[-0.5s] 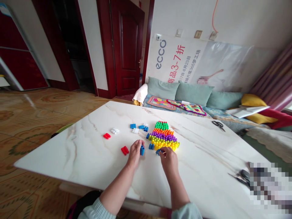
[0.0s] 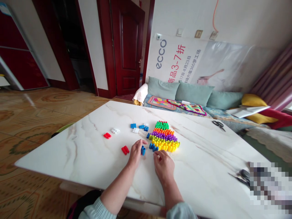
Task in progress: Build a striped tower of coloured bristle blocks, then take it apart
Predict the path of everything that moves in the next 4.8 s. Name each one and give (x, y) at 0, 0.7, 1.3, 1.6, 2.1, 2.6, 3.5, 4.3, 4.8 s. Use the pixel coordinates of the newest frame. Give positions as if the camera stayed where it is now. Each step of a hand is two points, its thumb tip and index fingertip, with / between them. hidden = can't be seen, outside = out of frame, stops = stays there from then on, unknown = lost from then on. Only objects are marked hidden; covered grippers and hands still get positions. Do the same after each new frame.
blue peg block: (143, 150) (154, 152) (162, 152) (164, 151) stops
blue peg block: (148, 136) (148, 136) (148, 136) (148, 136) (148, 136) (148, 136) (147, 140) (144, 146) (146, 146)
blue peg block: (146, 128) (146, 128) (146, 128) (146, 128) (146, 128) (146, 130) (145, 134) (143, 153) (141, 151)
left hand: (142, 140)/(146, 143) (153, 148)/(152, 148) (148, 144)/(148, 146) (148, 144)/(148, 146) (141, 130)/(142, 128) (148, 128)/(141, 124) (148, 136)/(145, 132) (143, 158)/(149, 149) (143, 156)/(145, 144)
right hand: (156, 154)/(154, 155) (154, 155)/(154, 153) (166, 154)/(164, 151) (162, 153)/(162, 158) (160, 155)/(161, 162) stops

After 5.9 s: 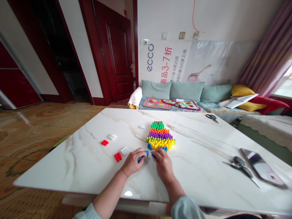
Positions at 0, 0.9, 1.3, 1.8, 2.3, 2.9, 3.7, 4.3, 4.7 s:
blue peg block: (154, 156) (169, 150) (170, 150) (170, 150) hidden hidden hidden hidden hidden
blue peg block: (146, 154) (144, 153) (144, 153) (148, 157) (159, 152) (155, 156) (163, 150) (165, 152) (161, 154)
blue peg block: (139, 159) (138, 158) (139, 158) (139, 159) (138, 157) hidden hidden (145, 164) (145, 163)
left hand: (142, 158)/(147, 159) (142, 155)/(146, 151) (142, 155)/(146, 150) (144, 159)/(149, 155) (144, 156)/(146, 155) (151, 150)/(147, 145) (151, 151)/(150, 150) (150, 165)/(151, 162) (148, 161)/(148, 163)
right hand: (155, 156)/(151, 153) (173, 150)/(173, 149) (159, 156)/(157, 154) (149, 159)/(147, 152) (161, 155)/(161, 153) (159, 159)/(159, 157) (167, 153)/(168, 152) (168, 154)/(168, 152) (165, 157)/(165, 154)

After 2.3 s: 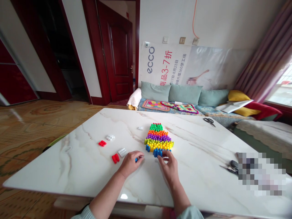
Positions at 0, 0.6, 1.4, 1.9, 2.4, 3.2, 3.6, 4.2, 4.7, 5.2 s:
blue peg block: (157, 154) (153, 159) (161, 152) (163, 154) (160, 157) hidden hidden hidden hidden hidden
blue peg block: (136, 159) hidden hidden (143, 166) (143, 165) (141, 162) (143, 166) (153, 163) (153, 162) (174, 157)
small blue peg block: hidden (146, 166) (146, 166) hidden hidden (141, 169) (143, 170) (152, 166) (153, 167) (155, 167)
left hand: (142, 158)/(144, 157) (149, 153)/(146, 147) (149, 153)/(148, 152) (148, 168)/(149, 165) (146, 163)/(146, 165) (137, 155)/(140, 153) (137, 155)/(141, 154) (141, 157)/(144, 156) (151, 169)/(150, 159) (150, 171)/(150, 161)
right hand: (159, 157)/(160, 155) (158, 161)/(157, 160) (165, 155)/(166, 155) (166, 156)/(166, 155) (163, 159)/(163, 157) (151, 168)/(149, 161) (143, 170)/(141, 161) (153, 168)/(155, 159) (155, 165)/(153, 161) (174, 158)/(175, 157)

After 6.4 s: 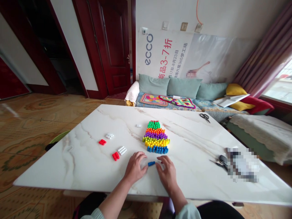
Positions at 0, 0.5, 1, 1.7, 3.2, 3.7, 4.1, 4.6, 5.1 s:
red two-peg block: (102, 142) (102, 142) (102, 142) (102, 142) hidden (126, 146) stops
white peg block: (109, 136) (109, 136) (109, 136) (109, 136) (110, 137) (132, 140) stops
white two-peg block: (138, 125) (138, 125) (138, 125) (138, 125) (138, 125) (138, 125) (140, 126) (141, 154) (146, 161)
small blue peg block: (151, 164) (154, 160) (148, 156) hidden hidden hidden hidden hidden hidden
left hand: (145, 166)/(148, 158) (145, 166)/(148, 158) (144, 164)/(144, 151) (143, 162)/(140, 148) (114, 136)/(112, 131) (129, 132)/(131, 129) (140, 129)/(143, 126) (139, 156)/(145, 151) (143, 163)/(146, 159)
right hand: (159, 163)/(157, 158) (156, 162)/(152, 159) (150, 156)/(145, 156) (146, 145)/(145, 146) (154, 166)/(150, 165) (154, 166)/(150, 165) (154, 166)/(151, 166) (153, 166)/(152, 167) (152, 167)/(151, 157)

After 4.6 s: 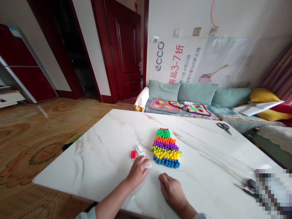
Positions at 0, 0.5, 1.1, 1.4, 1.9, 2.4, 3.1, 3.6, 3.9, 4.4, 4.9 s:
white peg block: (139, 148) (139, 148) (139, 148) (139, 148) (139, 148) (139, 148) (139, 148) (139, 148) (139, 148) (140, 149) (155, 173)
white three-peg block: (142, 154) (142, 154) (142, 154) (142, 154) (143, 156) (145, 152) (164, 173) (162, 167) stops
white two-peg block: (149, 165) (154, 175) (156, 164) stops
left hand: (147, 168)/(153, 163) (151, 177)/(154, 173) (153, 163)/(156, 159) (153, 162)/(156, 158) (142, 160)/(143, 153) (143, 153)/(145, 152) (157, 176)/(159, 172) (156, 175)/(161, 171) (156, 176)/(162, 171) (139, 151)/(142, 145) (158, 177)/(157, 167)
right hand: (162, 182)/(160, 182) (161, 183)/(160, 171) (165, 182)/(160, 173) (165, 182)/(160, 174) (165, 181)/(161, 175) (164, 181)/(161, 175) (167, 174)/(164, 171) (165, 183)/(159, 174) (164, 182)/(158, 170) (164, 183)/(157, 173) (159, 185)/(157, 173)

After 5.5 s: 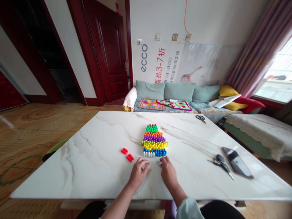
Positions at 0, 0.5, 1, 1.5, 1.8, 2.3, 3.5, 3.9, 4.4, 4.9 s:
red two-peg block: (125, 151) (125, 151) (125, 151) (143, 162) (144, 163) (148, 165) (164, 159) (162, 157) stops
red two-peg block: (130, 158) (130, 158) (130, 158) (141, 165) (142, 166) hidden (143, 161) (144, 162) (145, 163) (151, 167)
white peg block: (160, 162) (160, 157) (157, 156) stops
left hand: (148, 164)/(150, 164) (147, 163)/(150, 166) (136, 159)/(136, 151) (139, 163)/(140, 162) (144, 165)/(142, 161) unknown
right hand: (164, 164)/(159, 162) (163, 170)/(158, 165) (162, 169)/(157, 162) (161, 169)/(156, 162) (149, 177)/(151, 161) (144, 171)/(148, 162) (167, 159)/(164, 156) (164, 165)/(159, 163) (158, 166)/(155, 161) (153, 168)/(151, 166)

